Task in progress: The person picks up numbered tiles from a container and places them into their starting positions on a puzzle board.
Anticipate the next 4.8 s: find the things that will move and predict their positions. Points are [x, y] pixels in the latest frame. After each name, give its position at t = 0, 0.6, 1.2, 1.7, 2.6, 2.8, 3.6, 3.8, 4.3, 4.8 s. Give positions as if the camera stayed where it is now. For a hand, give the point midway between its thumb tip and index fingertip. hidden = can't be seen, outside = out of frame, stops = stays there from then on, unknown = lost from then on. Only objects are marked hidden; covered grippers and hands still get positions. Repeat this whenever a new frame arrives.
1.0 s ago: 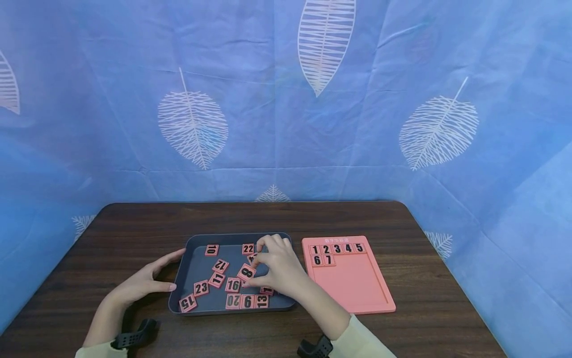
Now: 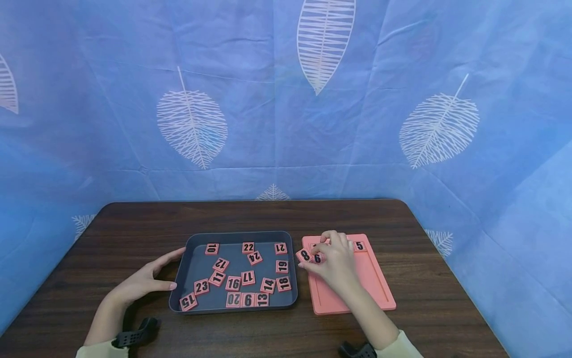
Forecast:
pink number 8 tile: [305, 256] [334, 254] [342, 255] [348, 260] [344, 259] stops
right hand: [313, 261] [341, 260] [350, 258] [353, 259] [348, 257] [348, 256] [351, 255] [352, 260] [350, 259] [330, 256]

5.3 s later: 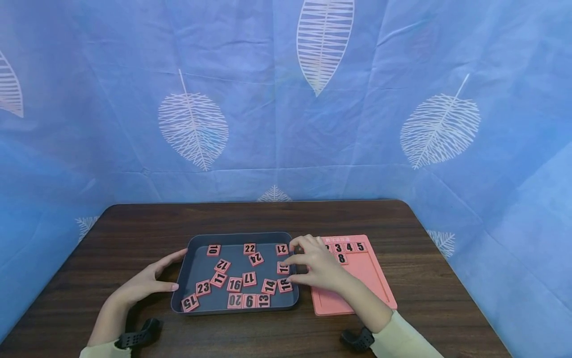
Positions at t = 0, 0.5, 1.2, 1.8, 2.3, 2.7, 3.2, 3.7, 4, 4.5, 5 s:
pink number 9 tile: [250, 301] [250, 301] [250, 301] [249, 301] [253, 295] [265, 279] [293, 264] [325, 257] [339, 257] [356, 258] [354, 258]
right hand: [291, 273] [260, 291] [254, 299] [254, 300] [262, 293] [276, 282] [303, 271] [333, 265] [347, 264] [365, 267] [363, 266]

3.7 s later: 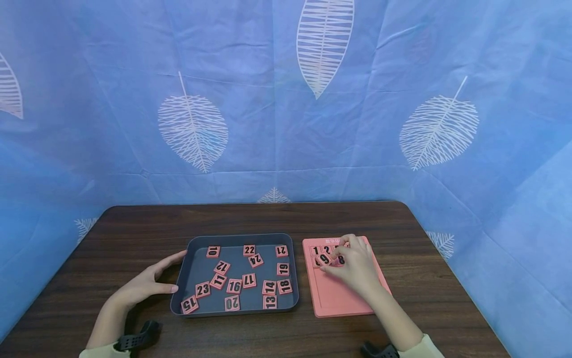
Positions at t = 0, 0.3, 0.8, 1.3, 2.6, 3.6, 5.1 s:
pink number 9 tile: [324, 259] [338, 258] [356, 259] [353, 259] hidden [351, 258] [351, 258]
right hand: [333, 266] [347, 266] [365, 268] [363, 268] [324, 261] [272, 274] [220, 249]

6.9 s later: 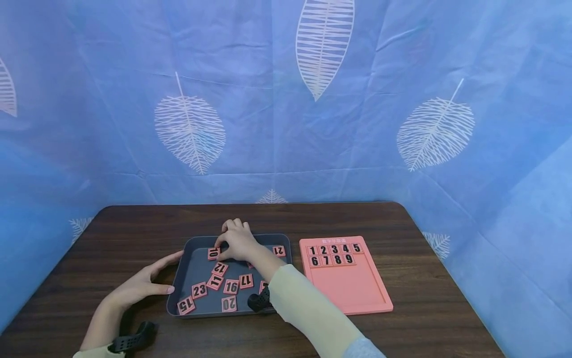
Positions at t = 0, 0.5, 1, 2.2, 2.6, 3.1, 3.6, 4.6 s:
pink number 10 tile: [214, 255] [219, 254] [233, 259] [302, 277] [330, 275] [352, 266] [363, 260] [361, 258]
right hand: [222, 255] [226, 252] [240, 258] [309, 276] [335, 272] [357, 262] [367, 257] [364, 254]

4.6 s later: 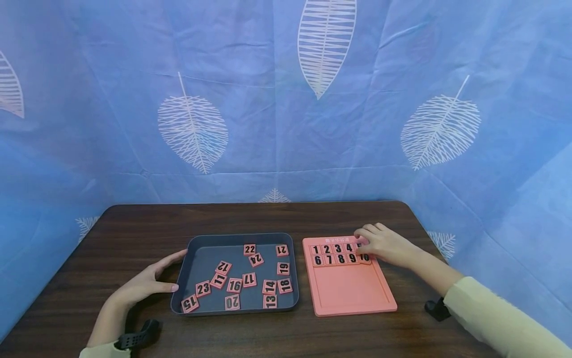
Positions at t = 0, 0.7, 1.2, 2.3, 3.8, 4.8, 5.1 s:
right hand: [367, 253] [368, 254] [368, 261] [347, 254] [232, 275] [224, 286] [226, 288]

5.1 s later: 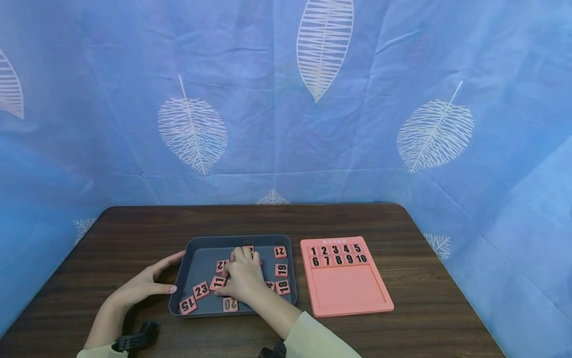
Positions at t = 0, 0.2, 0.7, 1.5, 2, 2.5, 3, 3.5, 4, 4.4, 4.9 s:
pink number 11 tile: [218, 282] [220, 280] [229, 275] [269, 267] [297, 265] [318, 267] [322, 273] stops
right hand: [225, 289] [226, 287] [235, 281] [276, 274] [304, 273] [323, 274] [328, 281] [326, 282] [326, 279] [325, 272] [311, 270]

